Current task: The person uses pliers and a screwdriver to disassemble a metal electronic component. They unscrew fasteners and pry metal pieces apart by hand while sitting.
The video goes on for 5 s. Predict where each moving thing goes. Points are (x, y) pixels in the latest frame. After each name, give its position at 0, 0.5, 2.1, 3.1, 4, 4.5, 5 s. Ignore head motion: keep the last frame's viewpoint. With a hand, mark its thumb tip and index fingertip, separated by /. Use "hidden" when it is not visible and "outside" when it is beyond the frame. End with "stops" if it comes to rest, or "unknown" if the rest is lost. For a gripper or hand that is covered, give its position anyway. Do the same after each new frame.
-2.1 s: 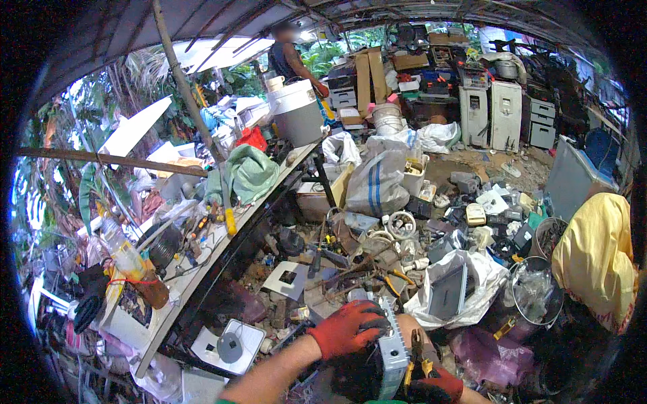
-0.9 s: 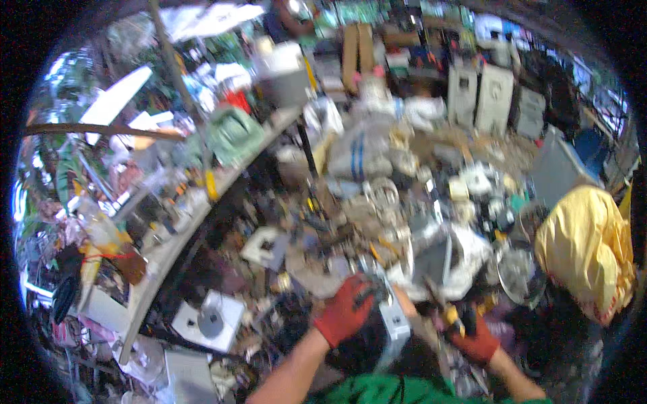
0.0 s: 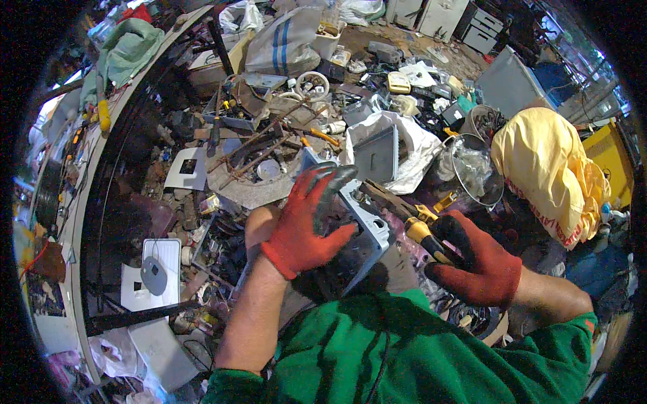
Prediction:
grey finned metal enclosure: (344, 230) (341, 235) (354, 242) (353, 243) (321, 216) (300, 234) (305, 226)
yellow and black handled pliers: (414, 227) (403, 223) (440, 258) (435, 254) (362, 227) (402, 233) (442, 245)
left hand: (346, 229)/(333, 174) (335, 196)/(332, 165) (330, 203)/(312, 178) (362, 172)/(361, 178) (361, 289)/(315, 222) (261, 310)/(263, 225) (240, 293)/(266, 208)
right hand: (437, 280)/(433, 231) (416, 270)/(411, 223) (453, 321)/(454, 271) (460, 264)/(433, 268) (371, 294)/(373, 236) (411, 293)/(412, 237) (449, 283)/(437, 229)

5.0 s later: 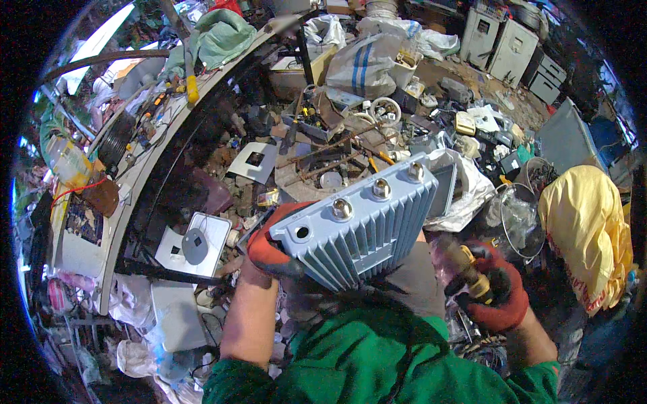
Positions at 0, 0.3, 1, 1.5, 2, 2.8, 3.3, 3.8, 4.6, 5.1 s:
grey finned metal enclosure: (359, 227) (362, 232) (363, 241) (361, 247) (373, 238) (361, 243) (359, 235) (351, 236) (385, 254) (378, 239)
yellow and black handled pliers: (468, 271) (434, 224) (415, 231) (400, 228) (408, 229) (401, 231) (405, 222) (395, 202) (358, 208) (425, 98)
left hand: (292, 266)/(329, 206) (303, 272)/(338, 214) (316, 264)/(343, 224) (338, 260)/(329, 212) (347, 263)/(330, 220) (359, 296)/(316, 236) (361, 292)/(316, 230) (357, 290)/(322, 228) (367, 306)/(341, 240) (329, 274)/(336, 232)
right hand: (467, 306)/(466, 256) (472, 273)/(457, 238) (477, 284)/(445, 248) (455, 270)/(427, 238) (453, 241)/(432, 193) (446, 239)/(419, 189) (453, 219)/(417, 170) (436, 184)/(380, 152) (338, 145)/(307, 169) (425, 121)/(415, 101)

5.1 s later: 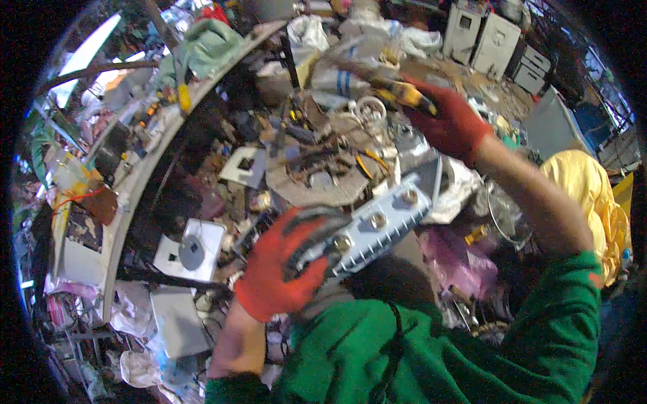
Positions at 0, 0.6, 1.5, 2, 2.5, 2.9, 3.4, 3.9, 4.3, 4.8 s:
grey finned metal enclosure: (366, 228) (359, 233) (352, 224) (351, 218) (371, 220) (380, 231) (381, 234) (385, 238) (380, 241) (376, 241)
yellow and black handled pliers: (404, 94) (439, 171) (444, 157) (450, 243) (453, 254) (440, 268) (436, 278) (446, 282) (457, 274) (450, 267)
left hand: (322, 265)/(326, 224) (322, 252)/(334, 234) (326, 265)/(304, 211) (338, 260)/(321, 213) (364, 261)/(340, 223) (377, 268)/(367, 238) (401, 268)/(391, 239) (424, 276)/(420, 246) (422, 281)/(421, 248) (425, 284)/(421, 249)
right hand: (405, 116)/(394, 98) (402, 180)/(410, 158) (425, 161)/(428, 149) (453, 270)/(442, 269) (446, 288)/(449, 266) (442, 301)/(452, 270) (433, 309)/(442, 278) (444, 311)/(450, 288) (456, 297)/(451, 288) (449, 290)/(443, 280)

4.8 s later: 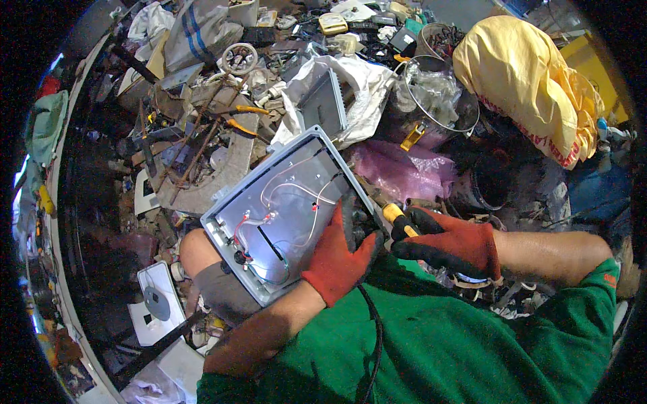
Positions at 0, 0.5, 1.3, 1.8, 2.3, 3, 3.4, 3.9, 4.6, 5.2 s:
grey finned metal enclosure: (288, 214) (284, 214) (294, 223) (289, 226) (289, 227) (307, 226) (337, 227) (329, 228) (315, 229) (309, 219)
yellow and black handled pliers: (392, 213) (392, 215) (396, 217) (403, 225) (402, 230) (391, 229) (399, 236) (398, 232) (394, 234) (384, 221)
left hand: (372, 237)/(348, 195) (331, 204)/(294, 163) (324, 151)/(281, 132) (326, 159)/(279, 134) (317, 162)/(269, 133) (294, 160)/(275, 148) (322, 193)/(318, 165) (315, 180)/(301, 156) (301, 181)/(290, 160) (262, 175)/(253, 159)
right hand: (402, 248)/(390, 230) (400, 249)/(397, 216) (399, 258)/(393, 215) (398, 253)/(403, 240) (403, 253)/(399, 236) (396, 246)/(390, 222) (402, 267)/(395, 232) (402, 260)/(387, 215) (390, 256)/(390, 236) (392, 241)/(383, 206)

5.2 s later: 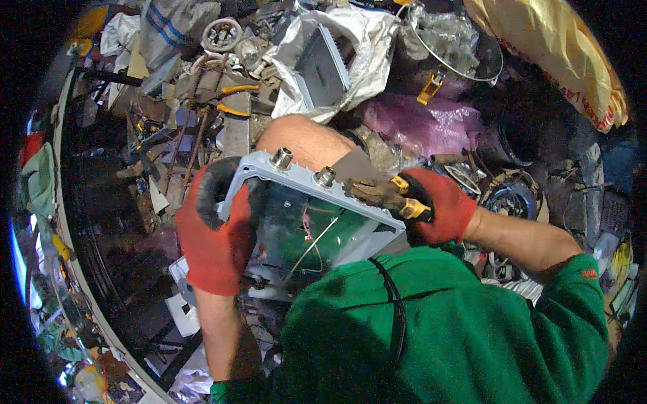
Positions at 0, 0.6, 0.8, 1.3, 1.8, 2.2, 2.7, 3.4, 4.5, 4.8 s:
grey finned metal enclosure: (308, 222) (295, 253) (326, 260) (304, 250) (257, 239) (273, 244) (266, 242) (308, 231) (233, 276) (229, 282)
yellow and black handled pliers: (402, 198) (425, 199) (398, 293) (258, 359) (182, 222) (186, 214) outside (317, 146) (242, 240) (255, 215)
left hand: (244, 184)/(233, 166) (228, 188)/(216, 140) (297, 187)/(291, 152) (252, 216)/(233, 177) (271, 280)/(219, 236) (292, 275)/(232, 223) (309, 270)/(270, 220) (292, 264)/(292, 234) (228, 318)/(207, 308) (221, 319)/(204, 310)
right hand: (413, 221)/(400, 181) (432, 157)/(392, 135) (415, 211)/(377, 229) (250, 261)/(225, 295) (176, 134)/(127, 166) (162, 104)/(105, 113) (347, 26)/(347, 2) (325, 169)/(317, 153) (267, 240)/(259, 228) (273, 215)/(270, 219)

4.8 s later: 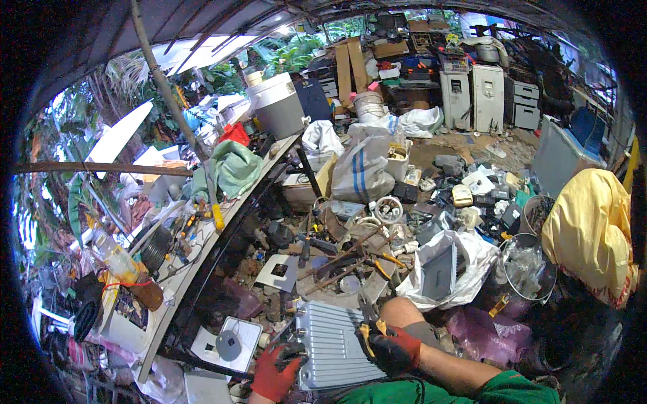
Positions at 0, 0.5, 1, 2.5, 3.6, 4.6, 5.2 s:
yellow and black handled pliers: (372, 327) (369, 330) (371, 330) (395, 357) (384, 362) stops
left hand: (305, 361)/(300, 348) (302, 363)/(297, 348) (299, 367)/(297, 353) (300, 368)/(304, 350) (298, 366)/(308, 356) (296, 374)/(299, 362) (300, 374)/(300, 360)
right hand: (374, 338)/(369, 339) (373, 345)/(367, 342) (374, 345)/(369, 345) (413, 370)/(410, 342) (330, 326)/(325, 299) (323, 330)/(322, 303) (321, 331)/(322, 304)

